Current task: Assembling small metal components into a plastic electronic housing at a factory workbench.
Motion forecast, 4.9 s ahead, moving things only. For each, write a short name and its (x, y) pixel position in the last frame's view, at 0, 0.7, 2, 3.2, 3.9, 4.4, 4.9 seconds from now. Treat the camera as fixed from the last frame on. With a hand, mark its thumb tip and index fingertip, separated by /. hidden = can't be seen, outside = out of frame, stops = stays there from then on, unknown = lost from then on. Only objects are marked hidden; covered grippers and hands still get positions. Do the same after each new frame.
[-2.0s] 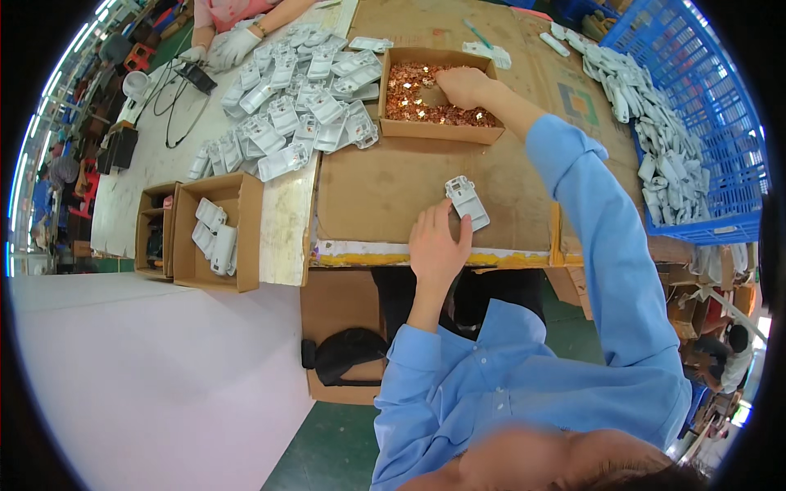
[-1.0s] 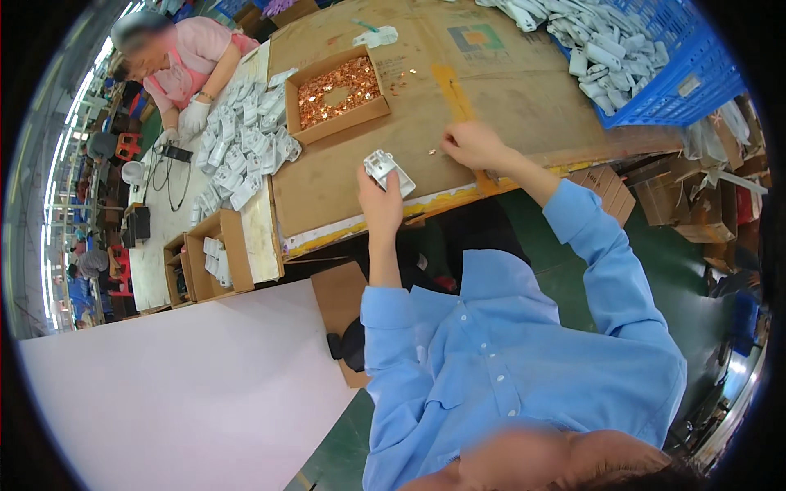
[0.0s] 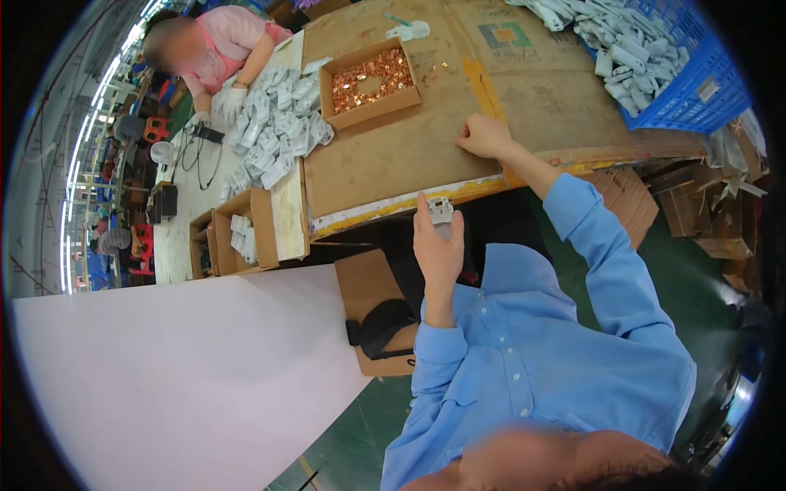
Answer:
white plastic housing: (441, 217) (435, 219) (449, 224) (460, 226) stops
left hand: (457, 214)/(420, 193) (457, 214)/(422, 196) (465, 232)/(437, 202) (458, 225)/(456, 208) (461, 227)/(456, 209) (465, 227)/(460, 209) (464, 227)/(463, 210)
right hand: (460, 142)/(465, 141) (457, 148)/(462, 145) (456, 218)/(453, 200) (464, 223)/(466, 211) (468, 225)/(463, 213) stops

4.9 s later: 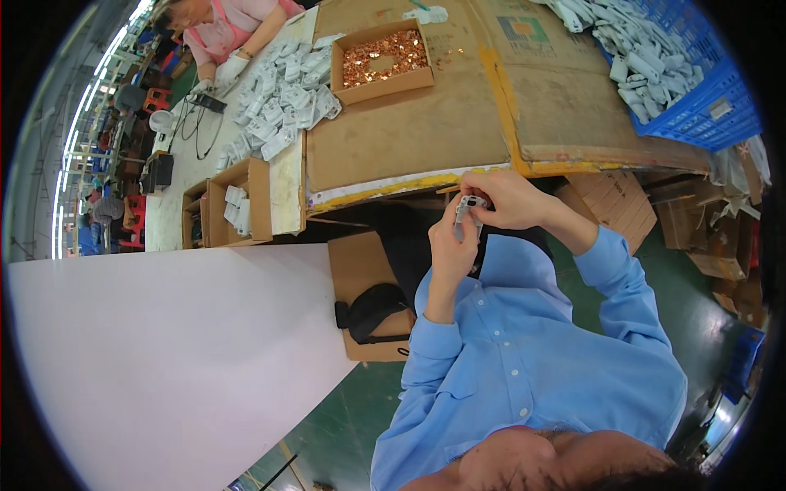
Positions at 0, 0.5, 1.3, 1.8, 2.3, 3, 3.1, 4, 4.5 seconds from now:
white plastic housing: (467, 214) (468, 217) (449, 211) (271, 148) (263, 119) hidden hidden hidden hidden
white plastic housing: hidden hidden hidden hidden hidden (415, 169) (400, 184) (404, 206) (404, 209)
left hand: (469, 212)/(469, 195) (472, 216)/(469, 199) (441, 222)/(436, 198) (270, 146)/(262, 146) (273, 113)/(256, 113) (404, 175)/(405, 169) (386, 185)/(387, 181) (385, 199)/(405, 191) (383, 203)/(407, 192)

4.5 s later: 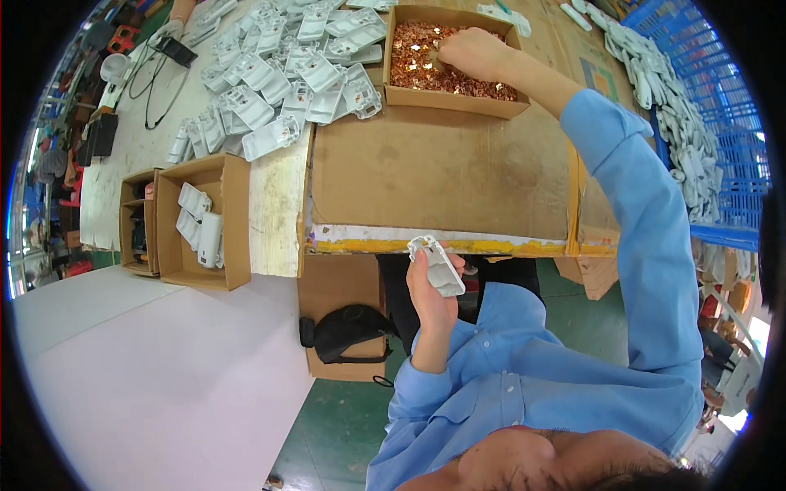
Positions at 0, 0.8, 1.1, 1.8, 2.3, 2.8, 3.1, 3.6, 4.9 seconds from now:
white plastic housing: (437, 265) (433, 266) (430, 266) (480, 260) (527, 300) (541, 314) (544, 317) (543, 320) (531, 317)
left hand: (412, 252)/(440, 241) (408, 254)/(434, 242) (405, 256)/(431, 244) (478, 261)/(483, 237) (530, 302)/(538, 274) (538, 317)/(550, 290) (541, 324)/(553, 289) (541, 325)/(549, 295) (535, 308)/(533, 304)
right hand: (454, 61)/(455, 61) (454, 61)/(449, 58) (450, 61)/(447, 57) (540, 168)/(542, 167) (544, 295)/(553, 290) (556, 303)/(565, 299) (561, 308)/(563, 302) (563, 309)/(570, 296) (549, 311)/(557, 298)

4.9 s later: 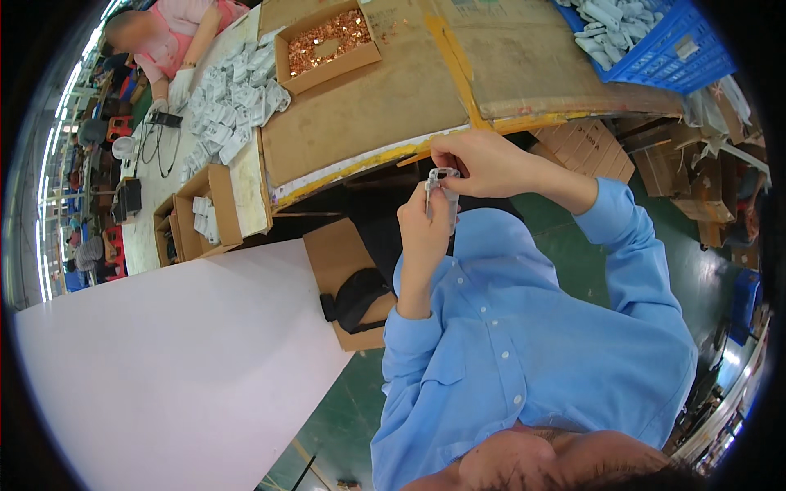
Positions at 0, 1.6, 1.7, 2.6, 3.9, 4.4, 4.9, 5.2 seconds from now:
white plastic housing: (442, 195) (224, 147) (215, 148) hidden hidden hidden hidden hidden
white plastic housing: hidden hidden hidden (498, 10) (385, 114) stops
left hand: (441, 185)/(451, 187) (229, 150)/(230, 157) (219, 148)/(219, 155) (269, 128)/(264, 127) (397, 115)/(374, 112) stops
right hand: (452, 181)/(456, 167) outside outside outside (331, 42)/(333, 41) (329, 56)/(326, 56) (331, 53)/(330, 54) (333, 52)/(331, 52)

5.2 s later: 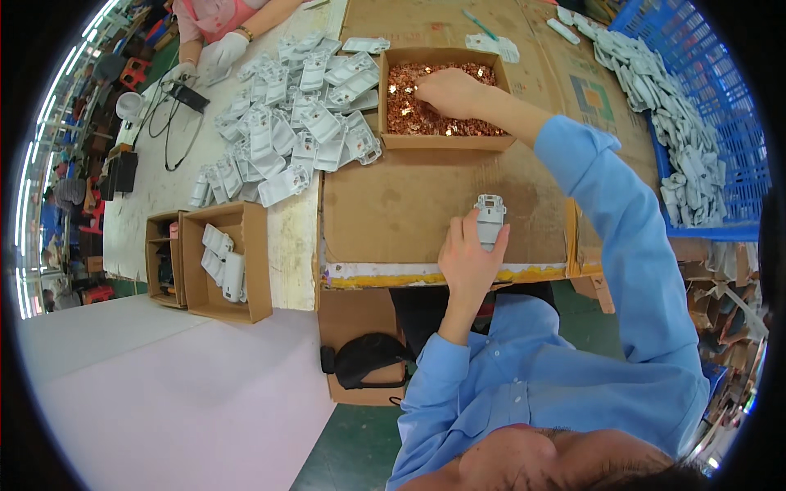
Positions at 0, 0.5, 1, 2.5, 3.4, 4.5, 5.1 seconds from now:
white plastic housing: (490, 220) (489, 219) (490, 219) (525, 312) (518, 303) (529, 313) (526, 309)
left hand: (504, 227)/(477, 212) (504, 227)/(476, 211) (503, 227)/(474, 207) (536, 313)/(517, 295) (525, 312)/(512, 289) stops
right hand: (436, 102)/(432, 100) (435, 101)/(431, 97) (434, 99)/(430, 96) (531, 312)/(528, 312) (519, 304)/(531, 301) (539, 314)/(548, 292) (531, 307)/(536, 291)

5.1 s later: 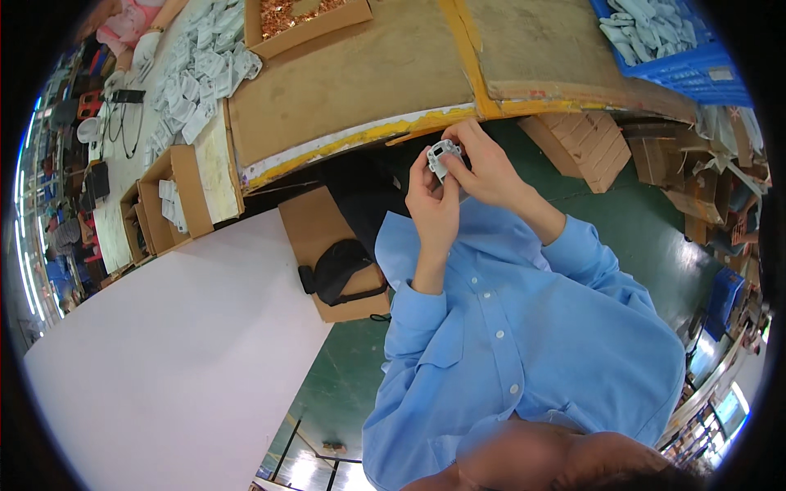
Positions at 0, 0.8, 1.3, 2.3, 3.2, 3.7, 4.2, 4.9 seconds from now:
white plastic housing: (446, 163) (444, 167) (445, 169) (442, 170) (443, 170) (424, 155) (267, 131) (179, 117)
left hand: (451, 169)/(430, 146) (439, 166)/(430, 149) (443, 166)/(438, 151) (444, 170)/(437, 151) (446, 169)/(439, 150) (429, 158)/(422, 147) (268, 131)/(259, 122) (178, 106)/(173, 107)
right hand: (448, 159)/(450, 141) (449, 164)/(455, 151) (449, 166)/(457, 155) (451, 168)/(454, 153) (450, 166)/(455, 155) (434, 148)/(435, 137) (500, 14)/(512, 29) outside

